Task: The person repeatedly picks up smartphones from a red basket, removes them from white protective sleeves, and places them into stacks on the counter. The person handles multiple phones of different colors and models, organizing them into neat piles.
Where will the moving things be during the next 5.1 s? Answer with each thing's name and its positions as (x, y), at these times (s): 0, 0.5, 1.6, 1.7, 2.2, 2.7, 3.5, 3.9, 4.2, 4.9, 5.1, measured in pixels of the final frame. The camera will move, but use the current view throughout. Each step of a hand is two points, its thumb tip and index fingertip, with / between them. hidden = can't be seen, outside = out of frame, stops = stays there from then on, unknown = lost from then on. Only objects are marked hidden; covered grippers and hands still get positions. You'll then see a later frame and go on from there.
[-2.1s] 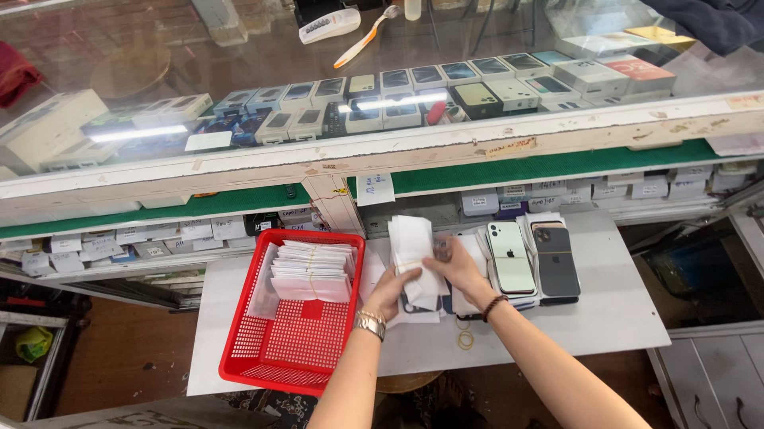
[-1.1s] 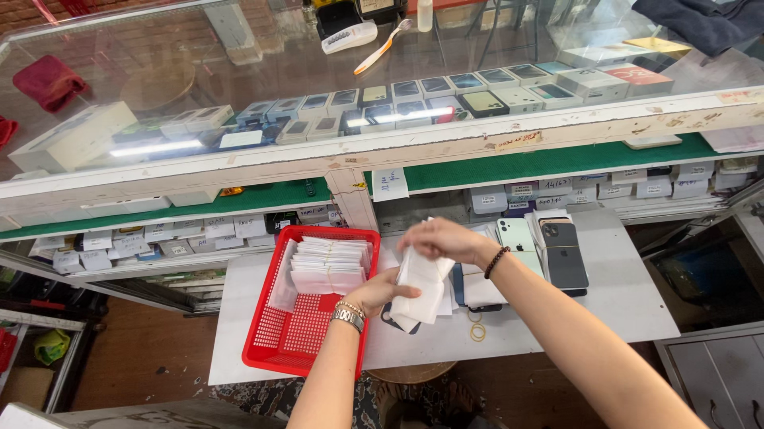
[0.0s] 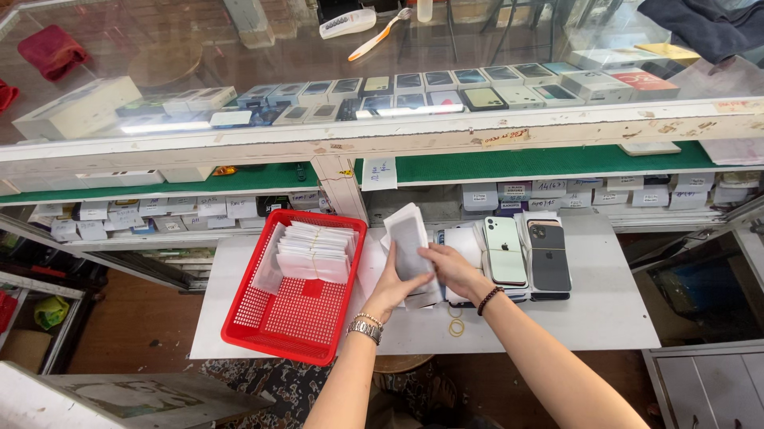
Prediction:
bundle of dark phone backs in white sleeves: (412, 250) (403, 262) (407, 250) (416, 253) (410, 261) (382, 250) (416, 276) (424, 303) (410, 319) (391, 246) (385, 244)
left hand: (431, 273)/(393, 238) (388, 239)/(395, 235) (388, 236)/(396, 230) (402, 239)/(410, 235) (411, 264)/(415, 264) (381, 259)/(371, 246) (415, 273)/(421, 272) (430, 300)/(423, 263) (426, 309)/(423, 296) (399, 262)/(377, 230) (393, 272)/(387, 254)
right hand: (422, 250)/(415, 251) (419, 244)/(409, 256) (436, 243)/(442, 230) (422, 257)/(424, 249) (419, 265)/(417, 263) (387, 253)/(391, 252) (475, 232)/(445, 250) (414, 277)/(407, 272) (411, 277)/(400, 275) (394, 253)/(405, 246) (397, 250)/(403, 236)

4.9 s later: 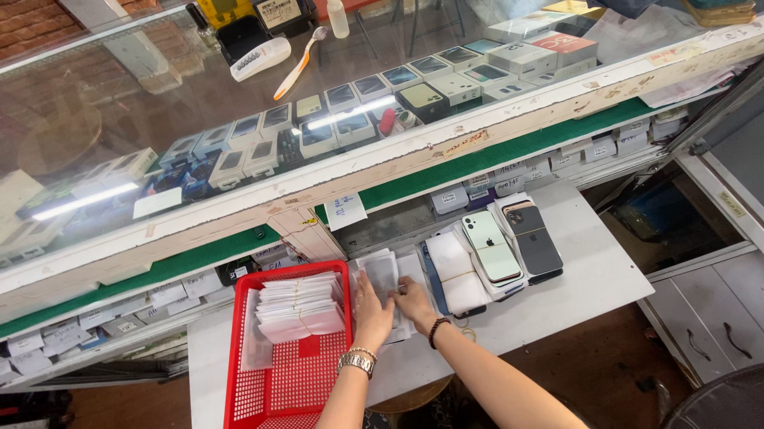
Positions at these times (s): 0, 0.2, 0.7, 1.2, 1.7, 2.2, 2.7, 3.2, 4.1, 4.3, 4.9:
mint green phone back: (491, 245) (491, 245) (488, 239) (468, 243) (438, 288) (419, 302) (409, 284) (410, 287) (442, 273) (439, 279) (404, 287)
stack of assorted phone backs: (492, 250) (492, 250) (489, 243) (469, 248) (437, 294) (415, 306) (407, 290) (407, 293) (439, 278) (437, 283) (403, 291)
stack of empty white sleeves: hidden hidden hidden hidden (433, 298) (435, 327) (399, 299) (387, 311) (360, 301) (353, 296) (339, 308)
yellow rubber band: (491, 247) (491, 247) (476, 256) (459, 267) (441, 279) (400, 260) (440, 247) (471, 237) stops
left hand: (393, 296)/(360, 270) (389, 307)/(377, 288) (468, 255)/(465, 247) (476, 240)/(477, 240) (442, 279)/(452, 278) (433, 307)/(428, 287) (415, 293)/(437, 290) (383, 286)/(405, 283) (354, 288)/(347, 278) (349, 289)/(335, 285) (333, 296)/(323, 295)
right hand: (386, 290)/(394, 277) (387, 285)/(389, 268) (472, 260)/(509, 224) (471, 267)/(497, 229) (447, 286)/(452, 279) (414, 263)/(404, 272) (460, 224)/(447, 220) (415, 286)/(406, 290) (442, 271)/(434, 263) (436, 277)/(435, 267) (402, 285)/(415, 256)

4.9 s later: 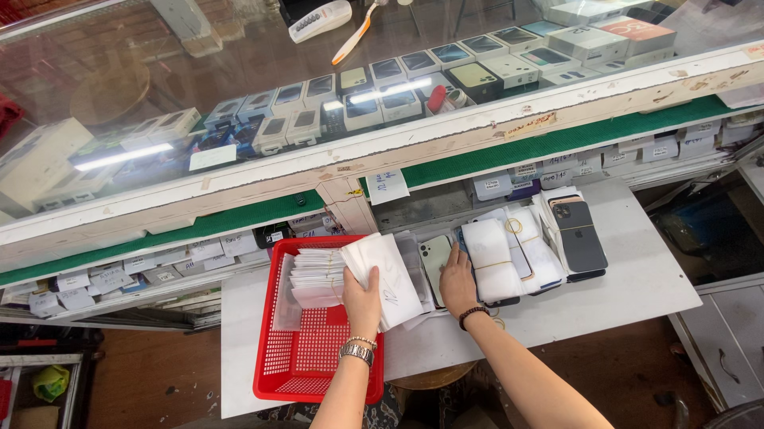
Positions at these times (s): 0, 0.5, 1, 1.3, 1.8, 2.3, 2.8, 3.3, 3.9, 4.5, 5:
stack of empty white sleeves: (382, 280) (416, 291) (419, 309) (419, 312) (423, 295) (424, 288) (419, 287) (414, 308) stops
white sleeve marked 12: hidden hidden hidden hidden hidden (430, 286) (421, 283) (407, 278) (395, 296) (424, 314) (428, 315)
left hand: (375, 268)/(363, 266) (406, 283)/(395, 274) (406, 301)/(388, 286) (408, 303)/(392, 293) (425, 312)/(426, 291) (430, 327)/(422, 304) (422, 316)/(423, 292) (403, 297)/(392, 299) (382, 287)/(377, 280) (421, 288)/(417, 286) (425, 289)/(418, 293)
right hand: (441, 266)/(457, 238) (459, 253)/(448, 261) (463, 324)/(458, 324) (480, 336)/(476, 336) (491, 331)/(483, 325) (478, 329)/(477, 321) (469, 307)/(475, 300) (436, 332)/(417, 312) (443, 278)/(451, 260) (444, 272)/(460, 243) (456, 272)/(462, 265)

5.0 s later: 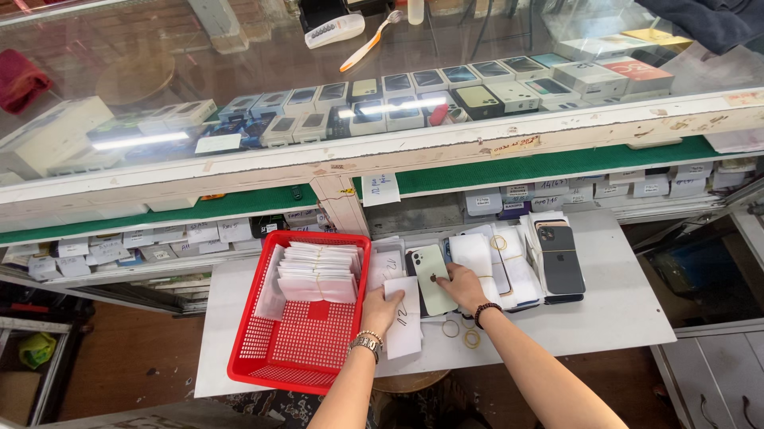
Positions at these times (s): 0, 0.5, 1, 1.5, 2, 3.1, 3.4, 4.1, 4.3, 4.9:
mint green phone back: (433, 280) (454, 238) (442, 248) (428, 272) (414, 307) (311, 329) stops
white sleeve marked 12: (402, 316) (416, 315) (420, 305) (417, 318) (414, 312) (312, 329) stops
white sleeve marked 12 12: hidden hidden hidden hidden hidden (361, 302) (361, 302) (373, 277) (383, 287) (383, 311)
left hand: (403, 291)/(397, 294) (422, 298)/(419, 295) (426, 290)/(428, 292) (424, 288)/(429, 293) (419, 303)/(421, 298) (296, 314)/(267, 303) (324, 284)/(306, 265) (386, 267)/(377, 263) (377, 267)/(380, 263) (385, 290)/(385, 289)
right hand: (435, 278)/(442, 272) (461, 248)/(462, 234) (455, 260)/(453, 243) (444, 274)/(436, 249) (425, 271)/(417, 262) (343, 269)/(341, 266) (386, 280)/(401, 278) (392, 305)/(392, 292) (420, 282)/(434, 271) (422, 282)/(435, 270)

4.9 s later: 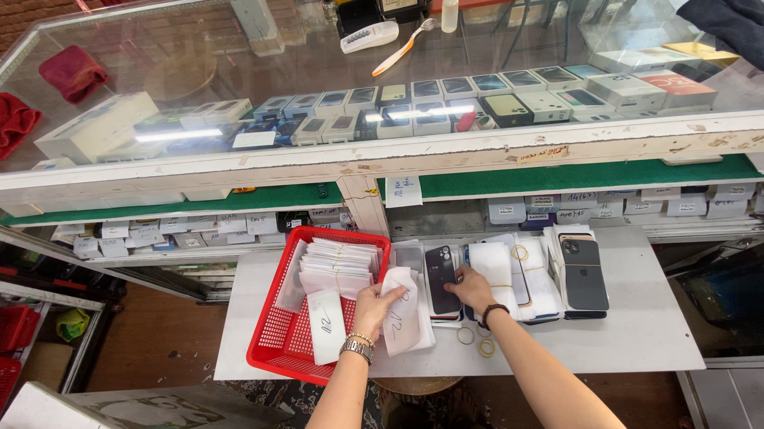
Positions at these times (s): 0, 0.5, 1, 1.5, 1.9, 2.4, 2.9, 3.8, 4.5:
mint green phone back with black inner side: (442, 280) (426, 271) (463, 265) (468, 234) (445, 292) (461, 260) (469, 238) (444, 237) (398, 304)
white sleeve marked 12 12: (400, 310) (415, 306) (420, 309) (425, 315) (397, 275) (425, 322) (426, 309) (411, 308) (397, 301)
left hand: (403, 290)/(403, 289) (421, 273)/(426, 279) (415, 279)/(421, 280) (426, 284)/(426, 284) (361, 280)/(383, 262) (431, 301)/(434, 306) (435, 299)/(437, 294) (412, 286)/(418, 289) (395, 275)/(402, 274)
right hand: (440, 286)/(454, 275) (430, 298)/(435, 278) (464, 270)/(463, 257) (484, 245)/(482, 230) (451, 291)/(445, 278) (462, 265)/(461, 249) (480, 246)/(489, 226) (450, 242)/(453, 224) (405, 270)/(400, 263)

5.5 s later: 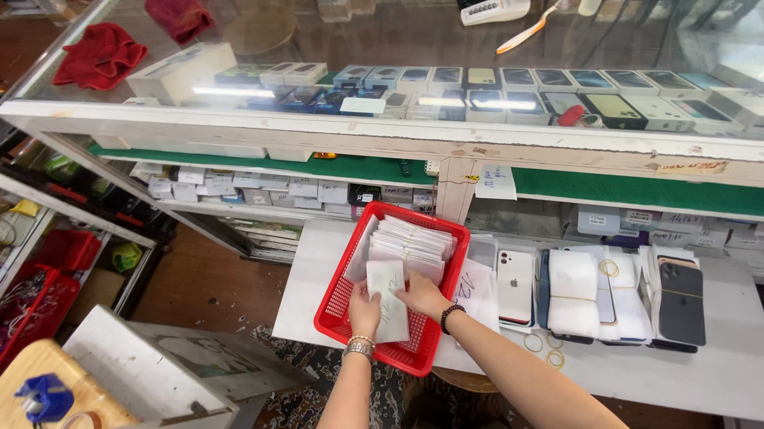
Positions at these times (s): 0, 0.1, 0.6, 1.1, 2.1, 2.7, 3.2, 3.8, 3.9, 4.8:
white phone back: (514, 284) (514, 284) (514, 284) (514, 284) (514, 284) (538, 252) (589, 234) (527, 267) (534, 263) (585, 250)
white sleeve marked 12 Pro: (473, 290) (473, 290) (473, 290) (473, 290) (478, 283) (489, 257) (497, 298) (480, 254) (495, 280) (514, 316)
left hand: (381, 288)/(374, 276) (380, 292)/(374, 282) (426, 265)/(421, 257) (505, 292)/(489, 261) (500, 287)/(487, 261) (489, 242)/(497, 242) (530, 271)/(522, 270) (459, 251)/(488, 241) (449, 253)/(504, 249) (549, 309)/(548, 309)
right hand: (392, 290)/(400, 277) (396, 297)/(410, 281) (480, 243)/(484, 241) (510, 263)/(513, 261) (521, 291)/(555, 255) (559, 261)/(551, 249) (600, 252)/(596, 239) (547, 286)/(541, 269) (556, 283)/(543, 267) (601, 269)/(600, 254)

